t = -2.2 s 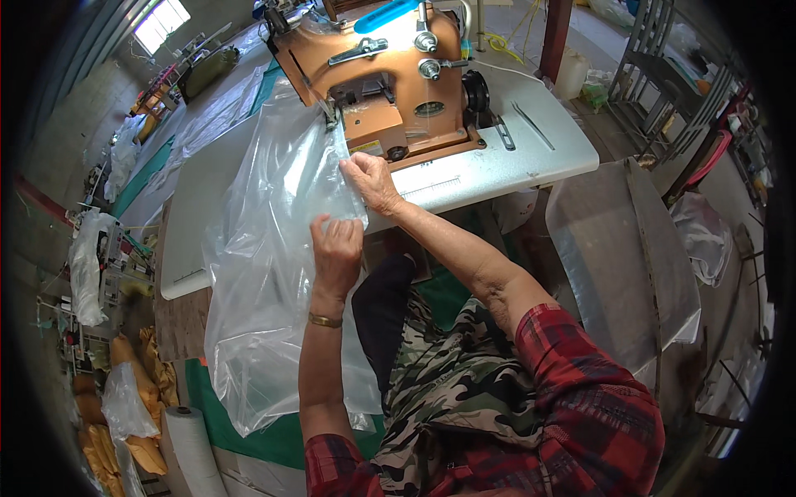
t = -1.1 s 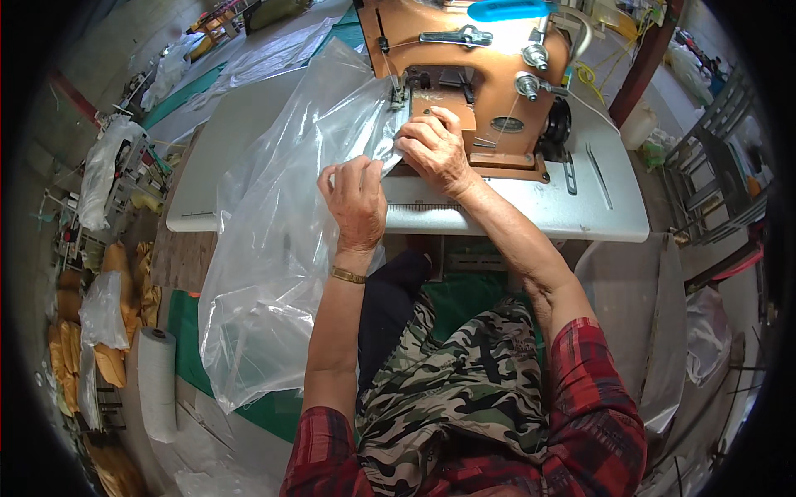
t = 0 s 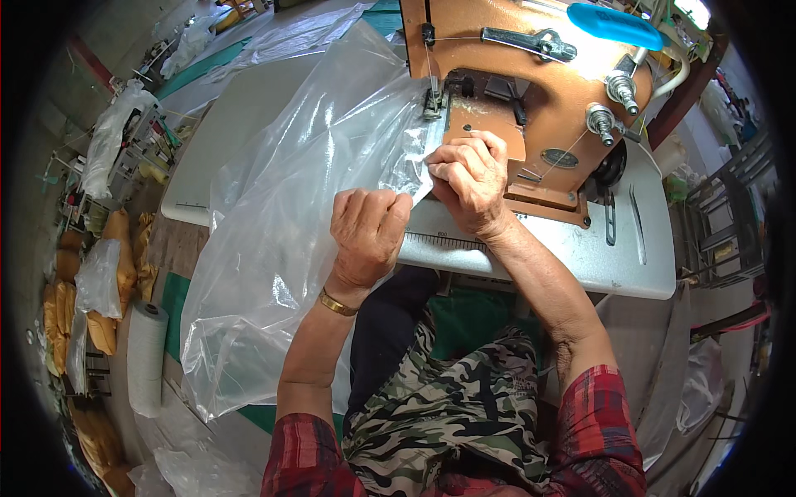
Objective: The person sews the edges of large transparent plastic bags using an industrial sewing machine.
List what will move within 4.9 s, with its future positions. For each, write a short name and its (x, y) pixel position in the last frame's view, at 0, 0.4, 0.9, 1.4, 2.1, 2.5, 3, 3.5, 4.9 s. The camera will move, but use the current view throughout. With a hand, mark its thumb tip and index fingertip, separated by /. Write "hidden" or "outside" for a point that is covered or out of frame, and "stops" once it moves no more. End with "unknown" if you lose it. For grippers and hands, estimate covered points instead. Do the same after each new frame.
large transparent plastic bag: (284, 221) (281, 218) (281, 219) (284, 216) (284, 208) (280, 209) (273, 214) (274, 234) (220, 241)
left hand: (402, 209)/(408, 198) (403, 213)/(413, 200) (409, 210)/(416, 195) (412, 199)/(415, 181) (413, 191)/(406, 173) (406, 171)/(402, 171) (407, 167)/(403, 175) (363, 216)/(350, 184) (384, 271)/(380, 254)

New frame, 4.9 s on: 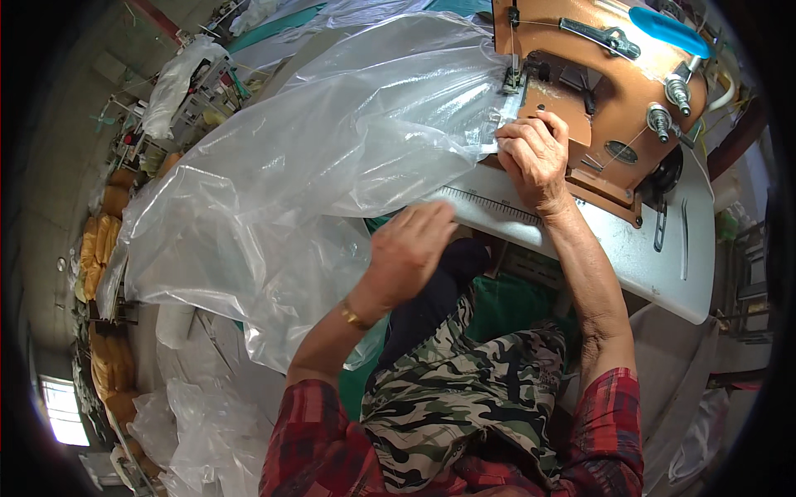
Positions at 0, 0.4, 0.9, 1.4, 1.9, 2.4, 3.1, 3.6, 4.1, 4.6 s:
large transparent plastic bag: (292, 174) (324, 176) (335, 170) (341, 161) (336, 158) (328, 158) (319, 158) (322, 161) (338, 162) (335, 156)
left hand: (445, 228)/(444, 211) (475, 167)/(483, 146) (467, 166)/(485, 152) (470, 158)/(484, 148) (482, 133)/(491, 126) (488, 124)/(491, 116) (456, 156)/(452, 148) (490, 148)/(483, 119) (494, 134)/(491, 113) (480, 118)/(482, 100)
right hand: (505, 149)/(508, 148) (499, 151)/(506, 151) (510, 139)/(509, 128) (504, 139)/(506, 126) (509, 134)/(509, 113) stops

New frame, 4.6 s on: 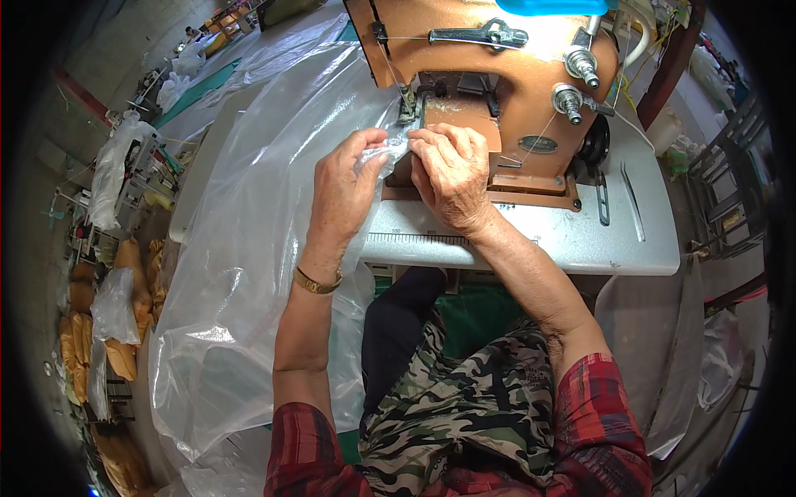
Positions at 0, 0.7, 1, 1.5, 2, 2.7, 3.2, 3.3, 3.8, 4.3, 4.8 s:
large transparent plastic bag: (255, 234) (240, 234) (239, 237) (244, 241) (245, 239) (246, 237) (242, 236) (242, 234) (238, 235) (236, 239) (225, 241)
left hand: (383, 157)/(382, 137) (380, 147)/(376, 136) (388, 151)/(383, 142) (386, 176)/(390, 148) (374, 164)/(384, 146) (386, 168)/(385, 147) (394, 165)/(391, 149) (397, 162)/(392, 148) (394, 143)/(393, 139) stops

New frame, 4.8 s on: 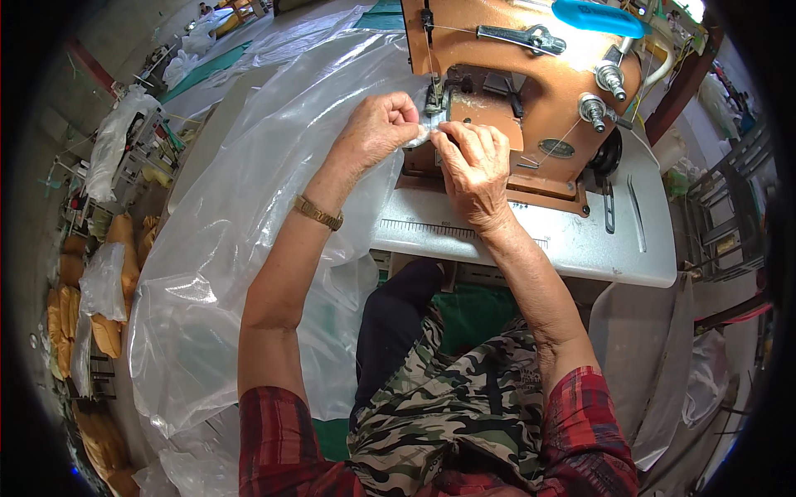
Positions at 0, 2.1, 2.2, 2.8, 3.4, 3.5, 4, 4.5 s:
large transparent plastic bag: (234, 214) (253, 199) (252, 200) (253, 201) (256, 199) (255, 199) (257, 196) (252, 225)
left hand: (419, 131)/(412, 129) (411, 125)/(419, 114) (413, 125)/(421, 113) (410, 119)/(418, 108) (412, 118)/(418, 108) (413, 117)/(420, 108) (414, 114)/(420, 105) (422, 188)/(429, 142)
right hand: (442, 154)/(438, 137) (423, 158)/(439, 123) (424, 158)/(440, 123) (422, 157)/(442, 125) (424, 156)/(439, 125) (424, 157)/(440, 126) (423, 156)/(440, 125) (416, 158)/(437, 127)

